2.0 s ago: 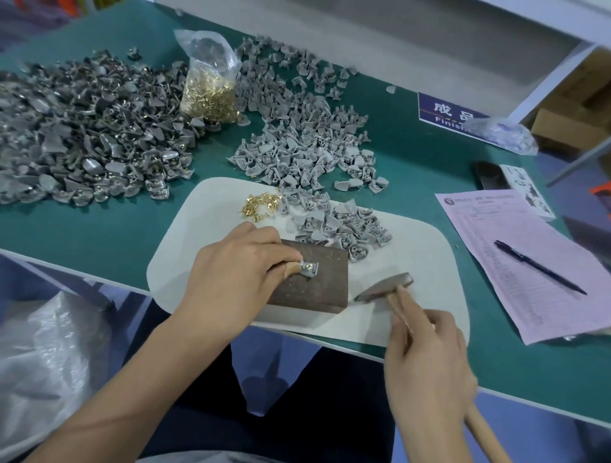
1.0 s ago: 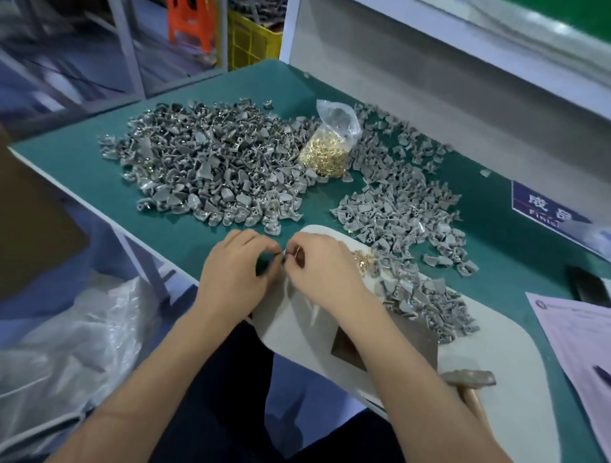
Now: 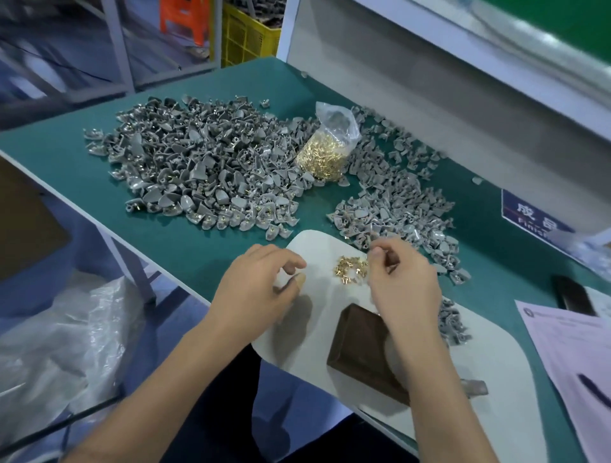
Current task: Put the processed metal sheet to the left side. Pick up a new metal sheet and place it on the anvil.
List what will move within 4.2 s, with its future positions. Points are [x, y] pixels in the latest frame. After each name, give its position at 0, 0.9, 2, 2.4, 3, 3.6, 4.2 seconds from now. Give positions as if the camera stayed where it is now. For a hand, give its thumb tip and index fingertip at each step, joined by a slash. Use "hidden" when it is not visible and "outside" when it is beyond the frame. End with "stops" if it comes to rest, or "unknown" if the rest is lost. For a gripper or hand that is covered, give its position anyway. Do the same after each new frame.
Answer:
small gray metal piece: hidden hidden hidden hidden [412, 288] [416, 329] [389, 351]
left hand: [298, 275]/[302, 265] [362, 280]/[360, 275] [400, 270]/[393, 283] [374, 273]/[388, 262] [403, 285]/[413, 283] [407, 327]/[410, 320] [375, 355]/[384, 351]
right hand: [381, 249]/[369, 247] [406, 295]/[397, 286] [427, 293]/[428, 293] [431, 295]/[433, 297] [439, 296]/[439, 299] [439, 298]/[438, 298] [395, 353]/[397, 354]

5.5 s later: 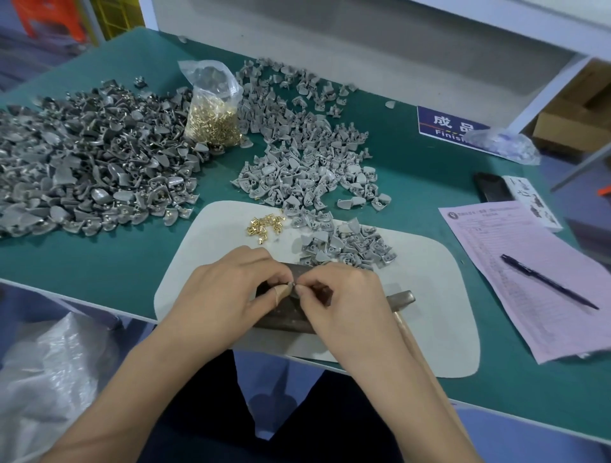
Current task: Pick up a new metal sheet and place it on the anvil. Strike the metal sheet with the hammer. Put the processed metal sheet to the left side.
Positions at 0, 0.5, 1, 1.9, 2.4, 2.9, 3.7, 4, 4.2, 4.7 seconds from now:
wooden-handled hammer: [418, 355] [412, 351] [394, 318] [386, 299] [385, 319] [419, 324] [429, 341] stops
small gray metal piece: [293, 289] [298, 292] [301, 291] [301, 292] [298, 294] [299, 294] [264, 272] [210, 251] [185, 244] [177, 232]
left hand: [285, 289]/[288, 285] [289, 288]/[288, 286] [292, 286]/[289, 284] [296, 284]/[294, 284] [295, 284]/[296, 283] [293, 285]/[294, 285] [256, 288]/[256, 279] [199, 253]/[200, 253] [173, 245]/[171, 239] [172, 245]/[163, 245]
right hand: [304, 292]/[296, 294] [382, 315]/[404, 320] [365, 285]/[352, 279] [351, 273]/[346, 267] [340, 289]/[339, 275] [399, 294]/[394, 272] [276, 274]/[274, 269] [216, 249]/[215, 249] [190, 239]/[190, 242] [207, 198]/[193, 194]

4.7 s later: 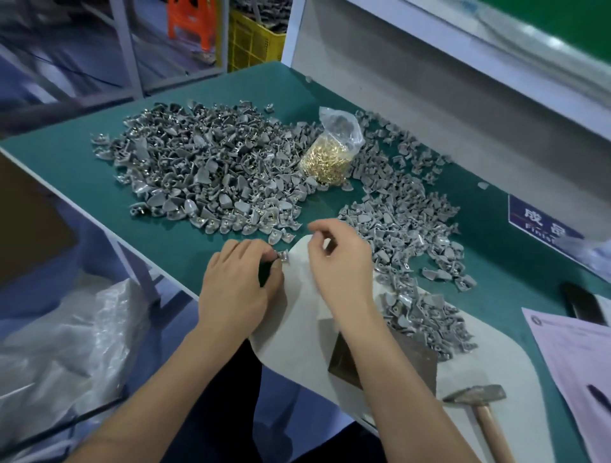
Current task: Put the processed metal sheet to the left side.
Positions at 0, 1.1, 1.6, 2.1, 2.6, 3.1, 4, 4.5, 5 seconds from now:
left hand: [274, 266]/[269, 264] [352, 272]/[348, 272] [386, 261]/[385, 265] [384, 264]/[374, 269] [351, 247]/[357, 250] [350, 238]/[351, 239] [355, 251]/[357, 252] [384, 269]/[375, 255] [369, 268]/[371, 269]
right hand: [320, 235]/[309, 227] [418, 277]/[409, 265] [418, 274]/[414, 262] [389, 271]/[384, 272] [403, 271]/[395, 274] [398, 271]/[391, 275] [398, 271]/[391, 274] [437, 274]/[423, 276] [437, 272]/[423, 276]

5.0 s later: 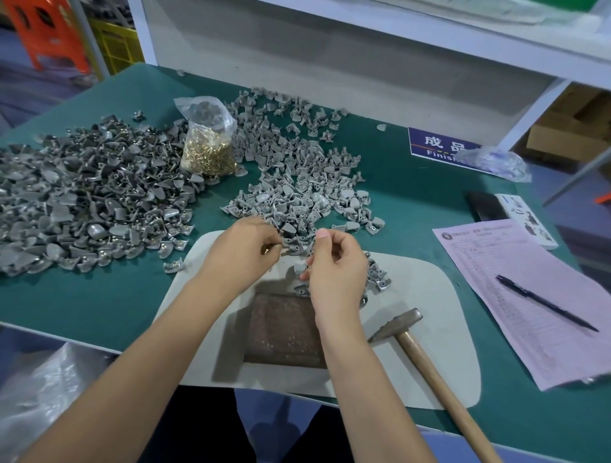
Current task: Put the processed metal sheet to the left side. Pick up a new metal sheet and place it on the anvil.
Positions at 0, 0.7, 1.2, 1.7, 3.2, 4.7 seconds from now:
small gray metal piece: hidden hidden hidden hidden [302, 262] [297, 317]
left hand: [274, 246]/[277, 246] [318, 249]/[317, 228] [319, 250]/[322, 234] [334, 240]/[333, 240] [303, 269]/[307, 255] [288, 319]/[293, 314]
right hand: [324, 227]/[315, 235] [359, 233]/[347, 237] [365, 235]/[353, 237] [363, 231]/[353, 233] [347, 232]/[337, 236] [298, 307]/[293, 306]

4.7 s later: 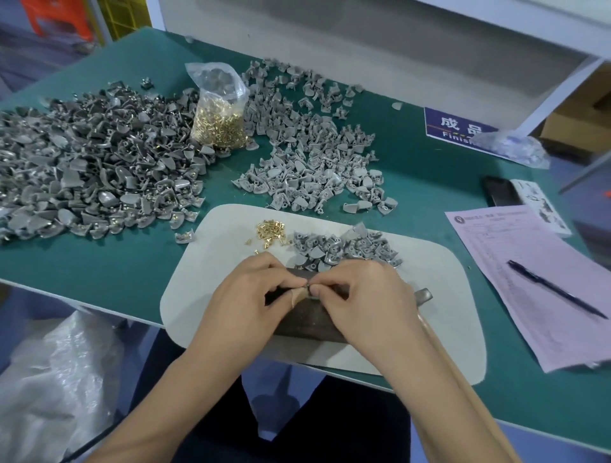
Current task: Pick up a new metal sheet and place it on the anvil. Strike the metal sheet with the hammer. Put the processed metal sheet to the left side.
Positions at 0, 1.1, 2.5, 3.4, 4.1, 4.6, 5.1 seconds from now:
wooden-handled hammer: [439, 348] [446, 362] [395, 339] [416, 326] [431, 370] [425, 363] [425, 363]
small gray metal piece: [310, 290] [313, 290] [311, 290] [313, 291] [307, 280] [208, 253] [184, 226]
left hand: [301, 292]/[306, 287] [305, 289]/[305, 289] [302, 289]/[305, 290] [303, 289]/[307, 285] [295, 291]/[296, 286] [190, 261]/[193, 252] [187, 258]/[186, 243]
right hand: [311, 280]/[307, 279] [416, 320]/[446, 302] [359, 303]/[348, 284] [403, 301]/[392, 274] [392, 327]/[395, 311] [212, 259]/[207, 251] [249, 195]/[239, 196]

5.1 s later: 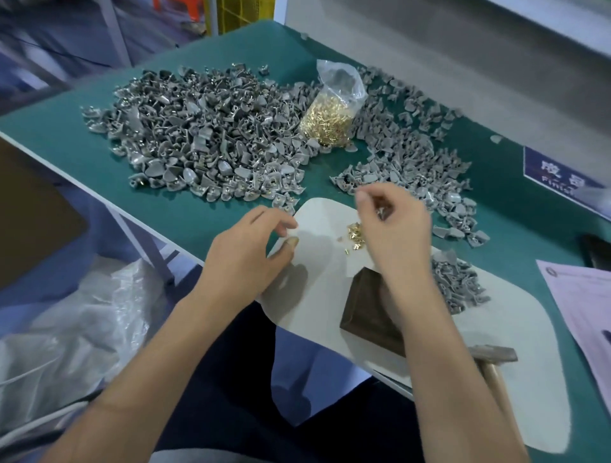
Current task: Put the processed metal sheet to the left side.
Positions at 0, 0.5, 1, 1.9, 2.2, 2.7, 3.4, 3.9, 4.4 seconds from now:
small gray metal piece: hidden hidden hidden hidden hidden hidden [438, 287] [415, 310] [422, 320]
left hand: [291, 240]/[294, 226] [353, 247]/[353, 245] [344, 240]/[343, 239] [417, 241]/[413, 260] [400, 269]/[384, 267] [409, 239]/[424, 237] [419, 285]/[440, 278] [388, 304]/[416, 296] [410, 309]/[429, 310]
right hand: [364, 195]/[354, 195] [432, 230]/[422, 230] [442, 232]/[431, 232] [426, 253]/[424, 249] [435, 254]/[433, 257] [446, 253]/[443, 257] [456, 287]/[457, 286] [459, 307]/[455, 307] [436, 314]/[436, 313]

